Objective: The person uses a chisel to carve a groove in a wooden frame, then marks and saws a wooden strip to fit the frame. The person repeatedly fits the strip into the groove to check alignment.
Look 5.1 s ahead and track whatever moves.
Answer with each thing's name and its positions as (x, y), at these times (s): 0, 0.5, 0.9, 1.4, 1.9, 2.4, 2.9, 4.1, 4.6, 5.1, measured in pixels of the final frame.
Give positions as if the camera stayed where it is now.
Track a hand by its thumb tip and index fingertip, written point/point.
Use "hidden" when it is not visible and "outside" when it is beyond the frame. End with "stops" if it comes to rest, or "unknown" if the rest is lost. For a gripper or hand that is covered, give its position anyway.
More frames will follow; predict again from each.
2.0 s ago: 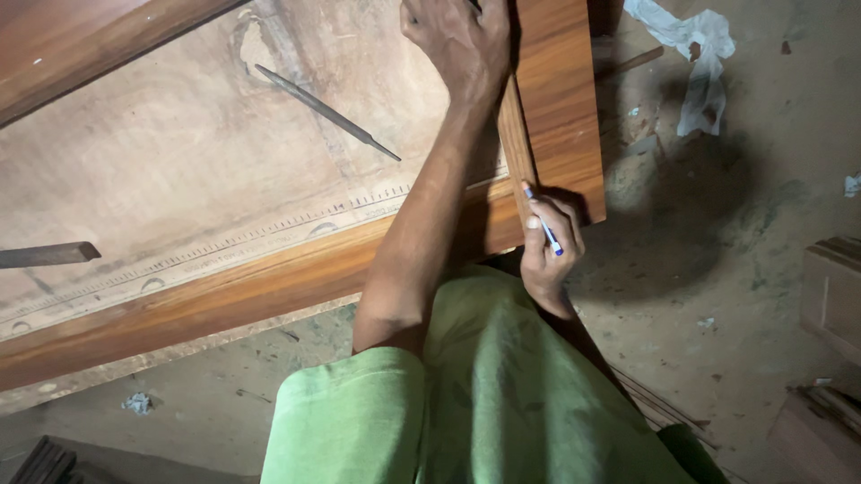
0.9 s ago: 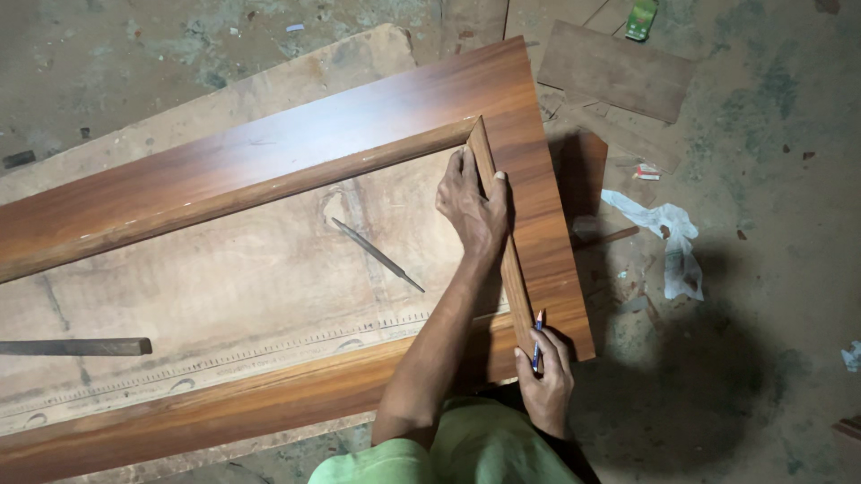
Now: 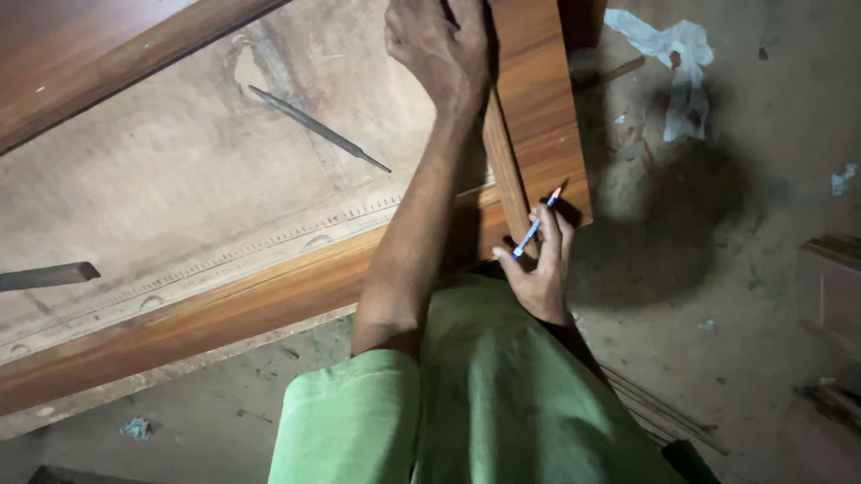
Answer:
blue pencil: (537, 223) (518, 224) (510, 222) (507, 222) (511, 223) (572, 233) (584, 222) (561, 224) (564, 225) (589, 233)
left hand: outside outside/(458, 14) (467, 0)/(456, 17) outside/(457, 18) (465, 0)/(455, 16) outside outside outside stops
right hand: (499, 236)/(538, 198) (512, 218)/(512, 205) (508, 216)/(507, 205) (506, 217)/(504, 206) (507, 215)/(506, 206) (554, 231)/(556, 220) (548, 227)/(551, 218) (511, 233)/(540, 216) (513, 232)/(543, 217) (551, 233)/(558, 217)

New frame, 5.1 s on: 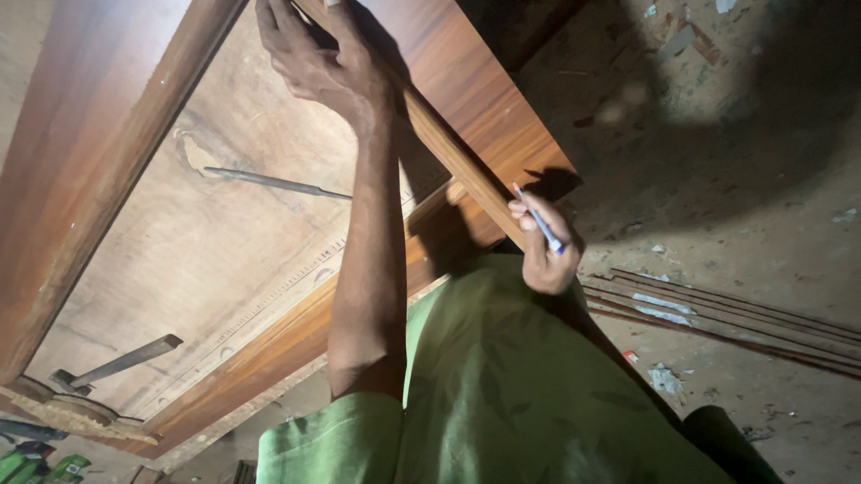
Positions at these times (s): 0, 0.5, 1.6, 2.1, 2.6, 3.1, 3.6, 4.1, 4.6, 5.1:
wooden molding strip: (422, 118) (422, 118) (426, 127) (422, 157) (343, 377) (380, 422) (334, 450) (305, 442) (271, 451) (225, 473)
blue pencil: (540, 221) (538, 196) (553, 199) (546, 203) (419, 197) (338, 226) (281, 246) stops
left hand: (334, 4)/outside (335, 5)/outside (326, 5)/outside (356, 65)/(266, 41) (355, 370)/(336, 355) (383, 421)/(370, 417) (332, 453)/(329, 444) (304, 448)/(308, 439) (274, 459)/(274, 449) (233, 475)/(212, 468)
right hand: (527, 214)/(529, 195) (527, 188)/(522, 184) (528, 199)/(528, 183) (503, 231)/(513, 211) (396, 299)/(361, 270) (257, 404)/(244, 390) outside (134, 464)/(120, 458) (43, 437)/(34, 430) outside

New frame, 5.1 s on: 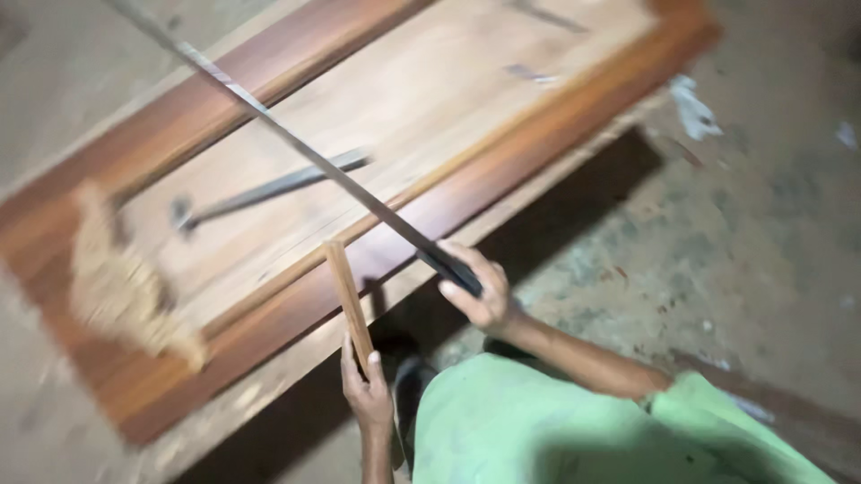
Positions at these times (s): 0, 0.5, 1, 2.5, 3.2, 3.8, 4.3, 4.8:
wooden molding strip: (362, 347) (750, 147) (754, 73) (769, 60) (770, 59) (760, 90) (457, 327) (258, 405)
hand saw with black handle: (316, 159) outside outside (756, 80) (773, 68) outside (765, 143) (401, 198)
left hand: (373, 352)/(348, 333) (735, 161)/(752, 129) (759, 77)/(767, 50) (770, 80)/(775, 49) (769, 80)/(775, 49) (774, 93)/(778, 67) (465, 316)/(456, 325) unknown
right hand: (449, 282)/(447, 244) (802, 294)/(812, 288) outside (789, 144)/(776, 149) (807, 139)/(792, 139) (850, 175)/(841, 179) (729, 183)/(730, 194) (471, 320)/(468, 310)

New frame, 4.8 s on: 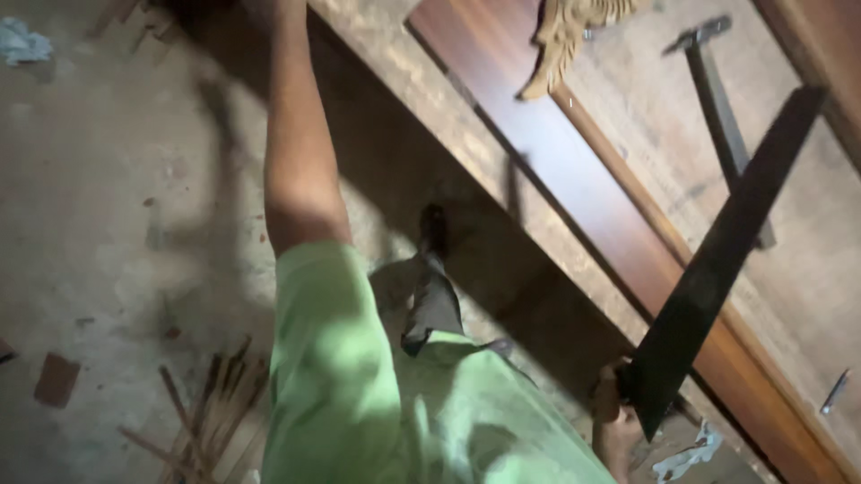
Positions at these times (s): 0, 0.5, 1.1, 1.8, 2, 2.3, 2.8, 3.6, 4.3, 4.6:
wooden molding strip: (439, 168) outside outside outside outside outside outside outside outside outside
hand saw with black handle: (720, 262) (671, 159) (601, 6) outside outside outside outside (605, 27) outside outside
right hand: (603, 373)/(612, 367) (586, 278)/(596, 265) (586, 123)/(624, 93) outside outside outside outside (578, 139)/(613, 118) (501, 54)/(553, 38) outside

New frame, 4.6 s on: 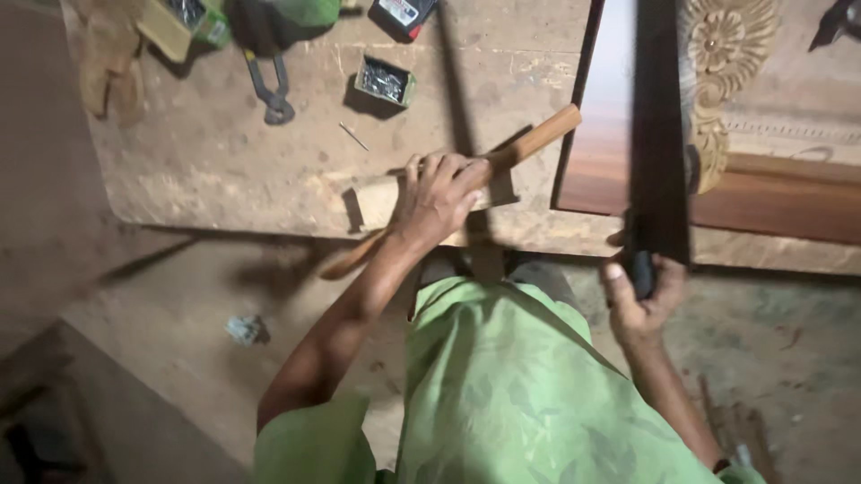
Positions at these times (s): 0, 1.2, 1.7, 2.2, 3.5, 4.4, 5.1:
wooden molding strip: (455, 186) (466, 178) stops
hand saw with black handle: (658, 134) (497, 175) (496, 171) (495, 184) (493, 179) (493, 197) (500, 144)
left hand: (475, 196)/(481, 161) (459, 199)/(474, 177) (460, 196)/(474, 173) (460, 197)/(475, 173) (460, 194)/(473, 172) stops
right hand: (618, 266)/(644, 238) (479, 288)/(488, 262) (475, 295)/(485, 271) (469, 303)/(473, 284) (466, 305)/(468, 289) (464, 310)/(469, 294) (472, 255)/(486, 231)

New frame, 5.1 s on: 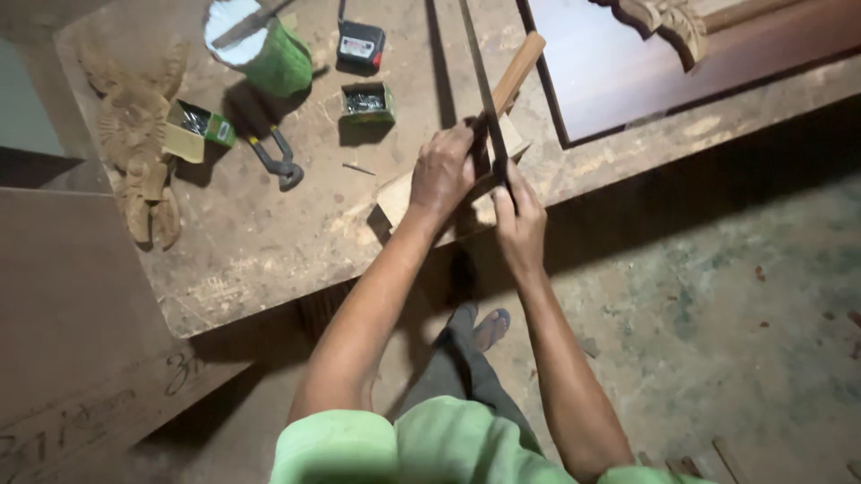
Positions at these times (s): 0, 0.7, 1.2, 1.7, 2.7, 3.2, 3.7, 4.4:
hand saw with black handle: (484, 87) (522, 227) (502, 151) (533, 149) (523, 200) (520, 206) (503, 165) (543, 259)
right hand: (506, 199)/(509, 174) (539, 335)/(533, 317) (524, 267)/(521, 254) (557, 297)/(547, 292) (547, 317)/(536, 302) (541, 301)/(536, 283) (531, 267)/(530, 245) (568, 373)/(560, 351)

